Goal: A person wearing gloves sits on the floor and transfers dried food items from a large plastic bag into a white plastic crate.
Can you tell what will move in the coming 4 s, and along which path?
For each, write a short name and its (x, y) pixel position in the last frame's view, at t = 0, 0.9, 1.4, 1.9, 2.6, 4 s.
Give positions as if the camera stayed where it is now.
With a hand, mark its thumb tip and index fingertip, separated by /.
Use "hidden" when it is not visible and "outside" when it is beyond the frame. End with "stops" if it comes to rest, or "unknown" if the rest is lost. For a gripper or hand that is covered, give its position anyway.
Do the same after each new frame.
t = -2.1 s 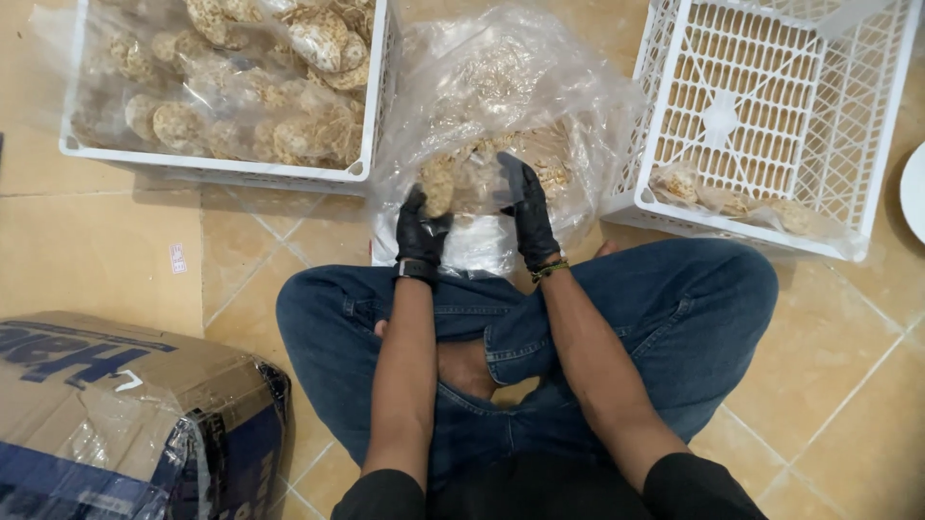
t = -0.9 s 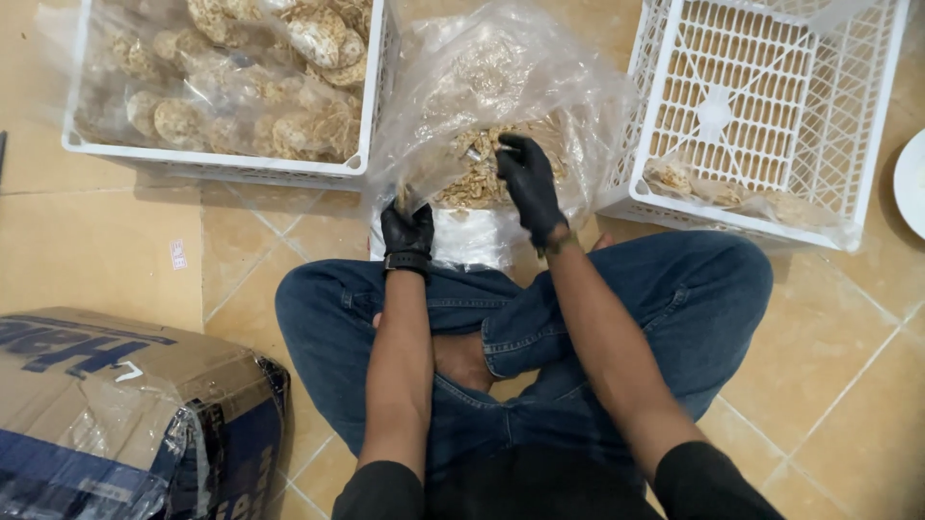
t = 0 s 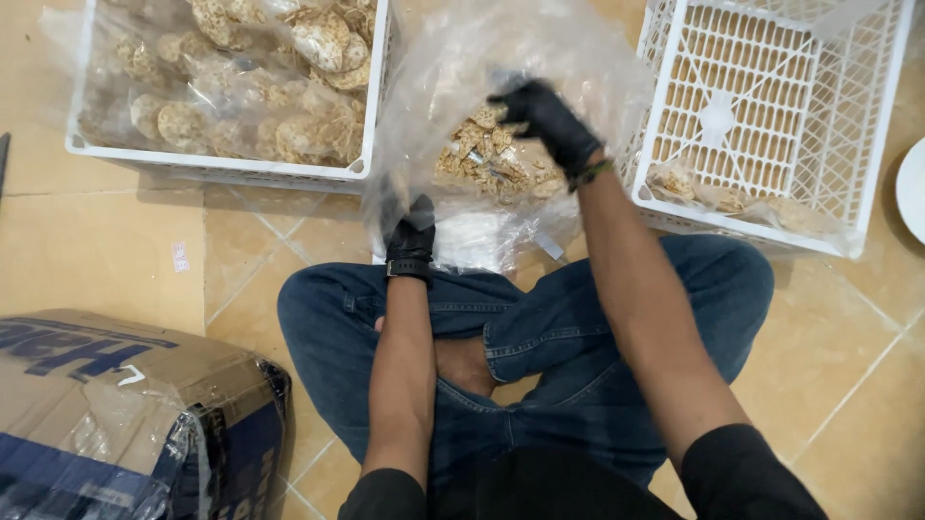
small clear bag of round crackers: (410, 199) (438, 192) (448, 189) (460, 191) (456, 199) (457, 203)
left hand: (384, 193)/(394, 174) (443, 196)/(427, 181) (391, 193)/(411, 172) (410, 192)/(427, 171) (412, 195)/(429, 181) (407, 193)/(424, 183)
right hand: (502, 108)/(493, 105) (509, 178)/(519, 146) (504, 173)/(510, 147) (512, 169)/(510, 160) (482, 197)/(500, 155) (484, 205)/(491, 188)

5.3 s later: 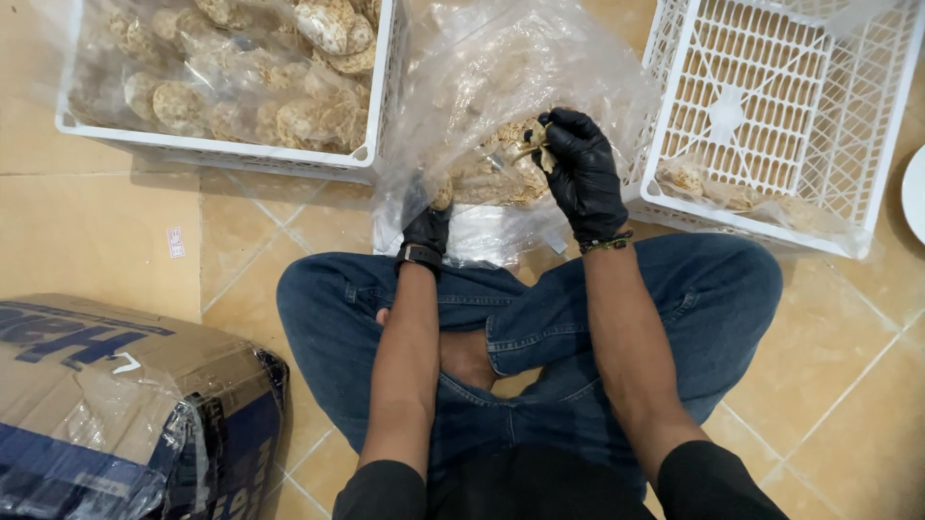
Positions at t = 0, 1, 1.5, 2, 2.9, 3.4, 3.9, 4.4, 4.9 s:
round pale cracker: hidden hidden hidden hidden (516, 171) (486, 173) hidden hidden hidden
left hand: (408, 185)/(426, 169) (419, 188)/(428, 176) (422, 189)/(430, 178) (445, 194)/(446, 174) (421, 180)/(433, 169) (436, 185)/(432, 169) (430, 182)/(427, 171) (413, 176)/(414, 168) (410, 174)/(417, 166)
right hand: (547, 130)/(552, 115) (495, 131)/(498, 117) (504, 127)/(510, 117) (490, 147)/(491, 122) (519, 179)/(529, 158) (496, 178)/(511, 155) (502, 171)/(515, 163) (505, 166)/(512, 160) (549, 156)/(571, 128)

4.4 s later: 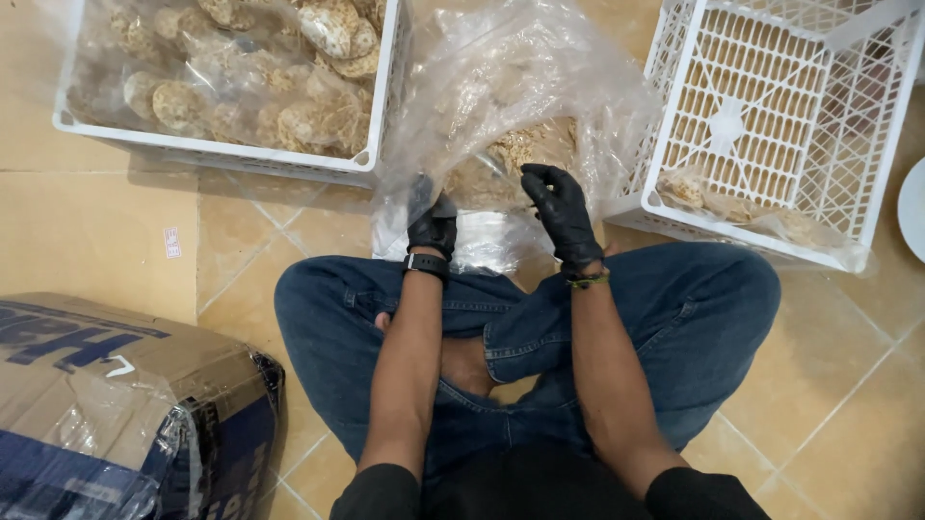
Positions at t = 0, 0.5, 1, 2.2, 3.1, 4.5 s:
round pale cracker: hidden (559, 158) (513, 181) hidden hidden hidden
left hand: (421, 180)/(421, 172) (418, 178)/(425, 171) (422, 178)/(429, 173) (448, 173)/(456, 173) (425, 177)/(440, 176) (428, 184)/(442, 179)
right hand: (518, 174)/(524, 168) (564, 166)/(587, 139) (526, 180)/(532, 156) (463, 219)/(476, 209) (487, 141)/(510, 99) (479, 185)/(482, 179)

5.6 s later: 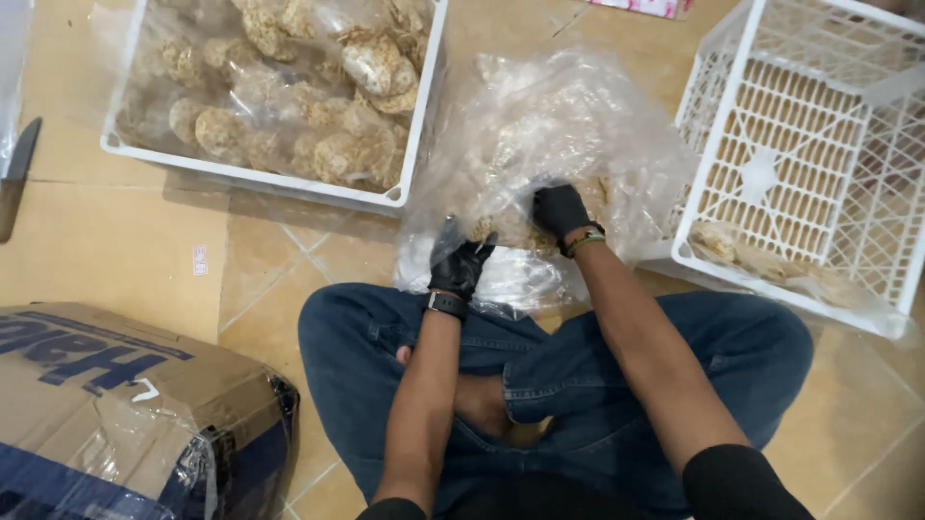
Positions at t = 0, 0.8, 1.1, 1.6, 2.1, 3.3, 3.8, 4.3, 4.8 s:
small clear bag of round crackers: (487, 228) (486, 225) (489, 227) (485, 229) (495, 225) (489, 225) (490, 237) (475, 239) (452, 248)
round pale cracker: hidden (533, 224) (503, 229) hidden hidden hidden hidden hidden hidden
left hand: (454, 223)/(453, 211) (452, 223)/(464, 219) (451, 222)/(465, 219) (450, 222)/(463, 214) (456, 222)/(472, 217) (470, 222)/(481, 222) (465, 232)/(475, 238) (468, 252)/(457, 234) (426, 233)/(422, 223)
right hand: (526, 193)/(529, 189) (525, 215)/(536, 206) (500, 213)/(508, 200) (548, 154)/(544, 152) (537, 171)/(553, 152) (517, 227)/(520, 215) (513, 227)/(508, 212) (491, 223)/(485, 212) (468, 224)/(467, 216)

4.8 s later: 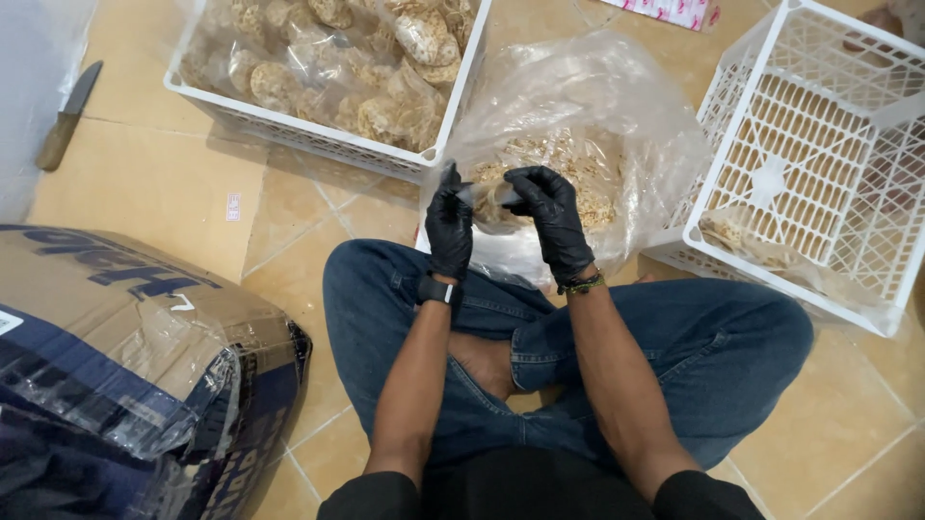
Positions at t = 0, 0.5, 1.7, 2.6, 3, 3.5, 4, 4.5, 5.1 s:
small clear bag of round crackers: (491, 201) (507, 206) (528, 219) (515, 216) (523, 217) (517, 223) (511, 225) (517, 220) (373, 147)
left hand: (468, 185)/(464, 177) (476, 182)/(475, 173) (508, 189)/(505, 189) (496, 182)/(494, 179) (514, 191)/(509, 181) (495, 191)/(496, 197) (490, 178)/(491, 167) (519, 209)/(500, 175) (339, 164)/(328, 147)
right hand: (512, 174)/(510, 169) (531, 186)/(536, 178) (540, 192)/(558, 161) (531, 172)/(539, 169) (537, 182)/(542, 172) (540, 194)/(537, 190) (503, 214)/(516, 187) (524, 198)/(534, 181) (387, 138)/(411, 116)

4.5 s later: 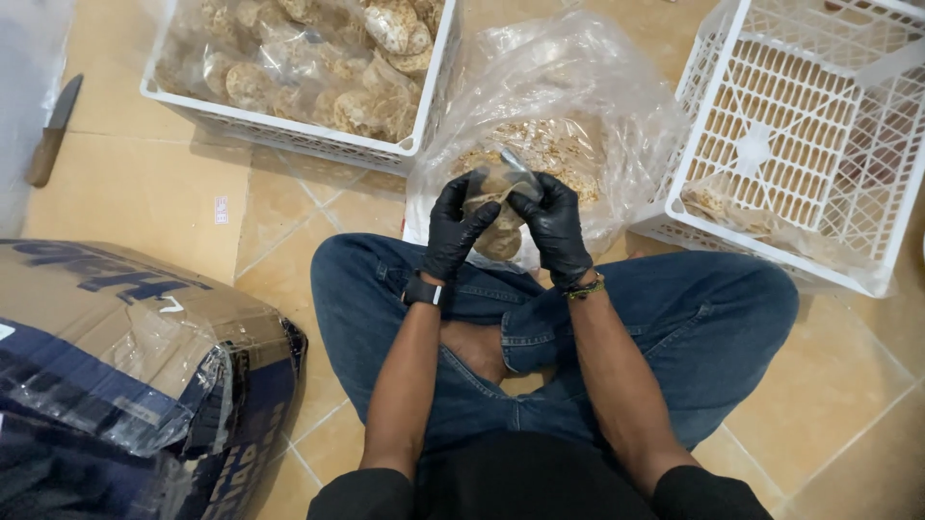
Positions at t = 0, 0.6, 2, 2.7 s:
small clear bag of round crackers: (499, 214) (343, 150) (271, 95) (271, 96)
left hand: (502, 202)/(481, 169) (315, 170)/(302, 153) (282, 137)/(247, 137) (458, 205)/(462, 219)
right hand: (506, 191)/(515, 173) (359, 140)/(382, 116) (288, 138)/(284, 108) (468, 206)/(467, 200)

